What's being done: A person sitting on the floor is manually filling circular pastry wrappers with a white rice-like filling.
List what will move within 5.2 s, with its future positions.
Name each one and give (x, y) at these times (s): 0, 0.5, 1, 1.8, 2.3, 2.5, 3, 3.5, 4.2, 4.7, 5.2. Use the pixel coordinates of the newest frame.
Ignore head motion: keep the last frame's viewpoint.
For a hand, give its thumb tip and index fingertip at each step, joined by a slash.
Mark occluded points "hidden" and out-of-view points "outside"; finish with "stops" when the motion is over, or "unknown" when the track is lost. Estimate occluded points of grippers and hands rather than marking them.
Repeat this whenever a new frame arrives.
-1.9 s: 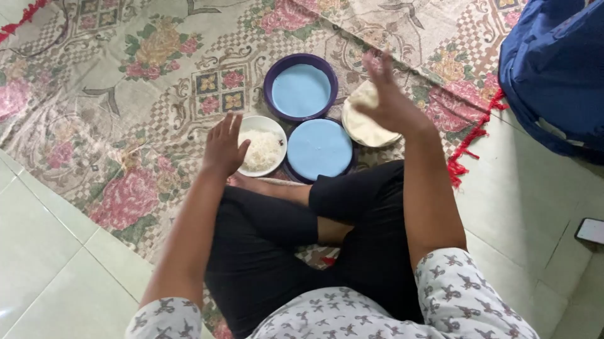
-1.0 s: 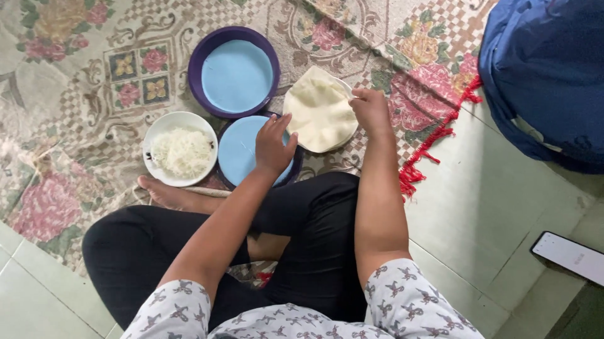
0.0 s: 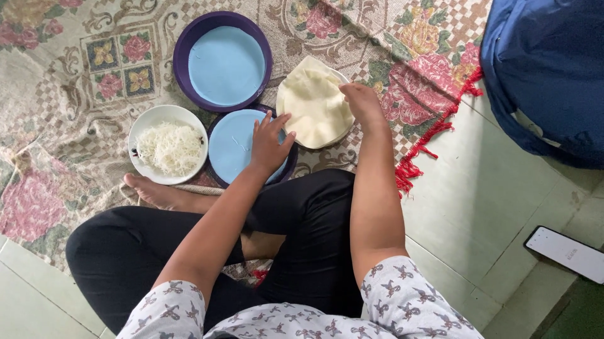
round white pastry wrapper: (315, 107) (314, 109) (304, 113) (291, 119) (288, 119) (287, 119) (271, 124) (252, 147) stops
left hand: (294, 134)/(291, 115) (293, 131)/(292, 114) (281, 137)/(277, 119) (261, 138)/(261, 124) (246, 136)/(256, 127) (245, 137)/(256, 129) (229, 135)/(240, 123) (228, 151)/(231, 147) (226, 158)/(229, 155) (250, 178)/(246, 153) (253, 179)/(247, 154)
right hand: (339, 89)/(343, 91) (338, 97)/(342, 104) (326, 100)/(330, 102) (315, 115)/(323, 109) (317, 114)/(323, 107) (318, 114)/(323, 110) (305, 111)/(309, 107) (282, 138)/(288, 136) (292, 146)/(300, 150) (275, 162)/(261, 125) (275, 171)/(264, 131)

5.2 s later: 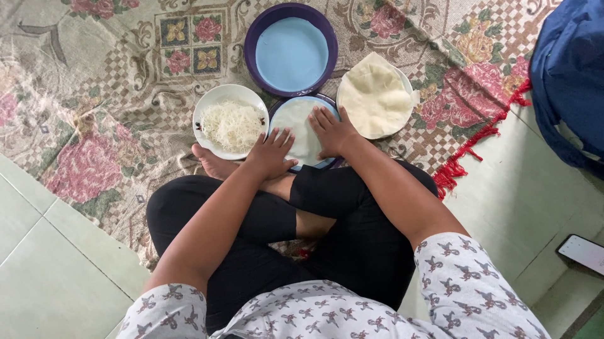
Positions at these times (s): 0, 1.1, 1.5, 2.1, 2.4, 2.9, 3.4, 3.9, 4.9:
left hand: (298, 160)/(292, 137) (297, 154)/(294, 136) (296, 156)/(295, 138) (296, 156)/(295, 140) (295, 158)/(295, 140) (295, 159)/(295, 140) (283, 148)/(278, 124) (284, 150)/(277, 125) (286, 158)/(281, 127)
right hand: (317, 156)/(311, 116) (319, 154)/(308, 113) (321, 153)/(309, 114) (321, 153)/(310, 114) (321, 153)/(310, 113) (320, 153)/(310, 113) (329, 136)/(322, 100) (330, 137)/(321, 102) (326, 142)/(320, 104)

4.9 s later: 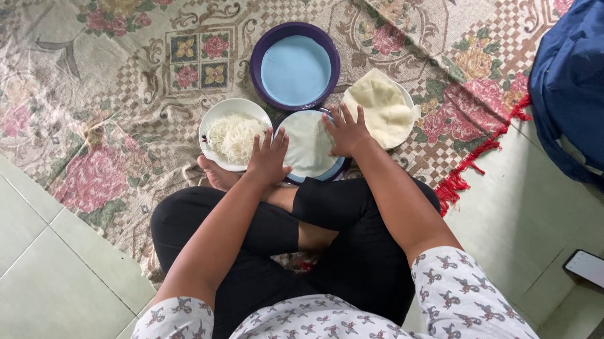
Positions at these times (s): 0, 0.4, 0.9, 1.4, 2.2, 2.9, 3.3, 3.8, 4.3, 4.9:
right hand: (330, 153)/(325, 116) (330, 152)/(324, 115) (324, 156)/(319, 117) (322, 162)/(319, 122) (321, 161)/(318, 123) (320, 162)/(319, 123) (319, 162)/(317, 122) (313, 154)/(309, 116) (316, 129)/(313, 100) (339, 144)/(336, 120)

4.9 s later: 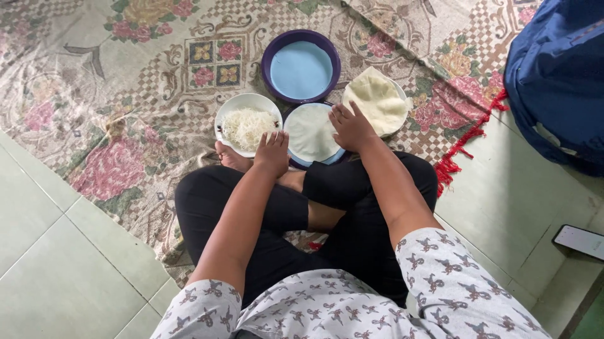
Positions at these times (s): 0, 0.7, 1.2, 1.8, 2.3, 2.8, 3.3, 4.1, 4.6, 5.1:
left hand: (289, 154)/(286, 134) (228, 109)/(225, 106) (234, 136)/(232, 132) (238, 143)/(239, 136) (238, 133)/(238, 117) (233, 125)/(232, 123) (233, 138)/(238, 118) (236, 123)/(236, 104) (257, 116)/(239, 76) (308, 145)/(300, 117)
right hand: (334, 136)/(331, 114) (309, 114)/(309, 102) (246, 130)/(247, 125) (247, 133)/(249, 131) (243, 122)/(243, 119) (242, 142)/(240, 109) (247, 125)/(241, 117) (243, 119)/(234, 104) (288, 113)/(283, 76) (320, 138)/(316, 111)

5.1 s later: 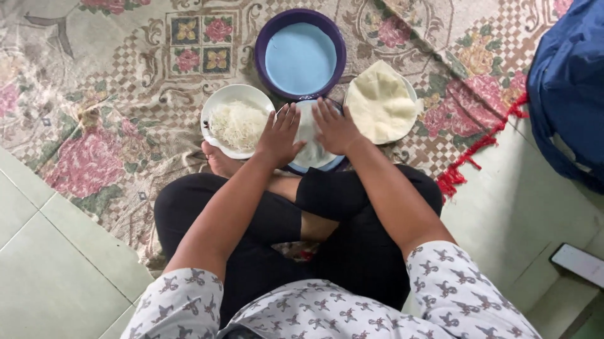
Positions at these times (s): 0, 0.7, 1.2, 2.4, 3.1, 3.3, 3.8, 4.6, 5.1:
left hand: (305, 142)/(298, 112) (303, 144)/(294, 119) (302, 143)/(294, 118) (304, 159)/(305, 141) (304, 150)/(297, 127) (304, 148)/(296, 125) (304, 146)/(297, 122) (308, 140)/(302, 118) (305, 139)/(294, 122)
right hand: (318, 136)/(314, 107) (322, 143)/(323, 115) (322, 148)/(322, 121) (323, 158)/(313, 142) (323, 150)/(320, 127) (322, 150)/(319, 127) (320, 139)/(320, 114) (318, 142)/(315, 115) (325, 150)/(323, 124)

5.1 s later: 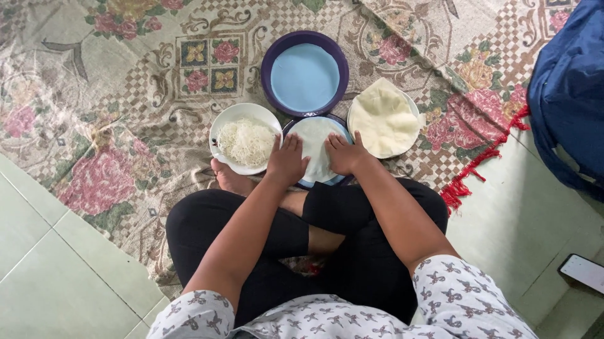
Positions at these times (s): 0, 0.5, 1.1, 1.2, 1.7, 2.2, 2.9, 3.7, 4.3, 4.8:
left hand: (310, 157)/(299, 140) (304, 157)/(296, 149) (299, 165)/(292, 170) (297, 164)/(290, 171) (300, 171)/(293, 178) (298, 187)/(304, 174) (296, 186)/(305, 169) (293, 177)/(297, 152) (302, 162)/(303, 137) (297, 135)/(303, 127)
right hand: (330, 166)/(328, 140) (331, 169)/(330, 150) (331, 173)/(333, 153) (330, 173)/(331, 155) (325, 178)/(325, 168) (325, 187)/(322, 173) (323, 182)/(323, 174) (333, 166)/(329, 149) (329, 161)/(323, 136) (324, 134)/(321, 120)

